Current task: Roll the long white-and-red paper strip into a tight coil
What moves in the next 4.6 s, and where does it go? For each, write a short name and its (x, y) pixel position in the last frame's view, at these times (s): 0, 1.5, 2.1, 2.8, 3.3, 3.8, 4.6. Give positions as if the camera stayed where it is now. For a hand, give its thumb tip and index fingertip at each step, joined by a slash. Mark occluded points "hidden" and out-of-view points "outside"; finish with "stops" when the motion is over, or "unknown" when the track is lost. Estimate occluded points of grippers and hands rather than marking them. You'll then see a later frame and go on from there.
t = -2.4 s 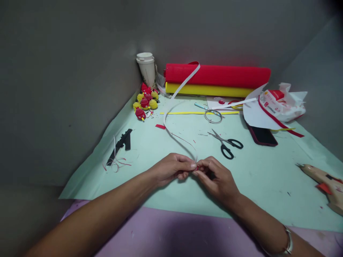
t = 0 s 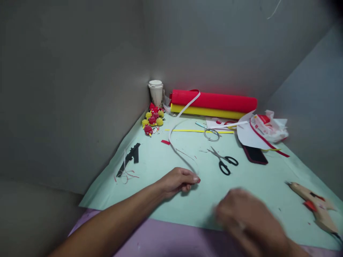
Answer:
left hand: (201, 179)/(199, 181) (200, 179)/(198, 180) (199, 179)/(197, 181) (199, 178)/(197, 180) (196, 169)/(195, 173) (197, 170)/(195, 173) (198, 172)/(197, 176)
right hand: (234, 209)/(226, 197) (175, 146)/(177, 147) (204, 118)/(205, 116) (221, 114)/(223, 111) (201, 174)/(203, 170) (197, 174)/(198, 170) (198, 177)/(199, 174)

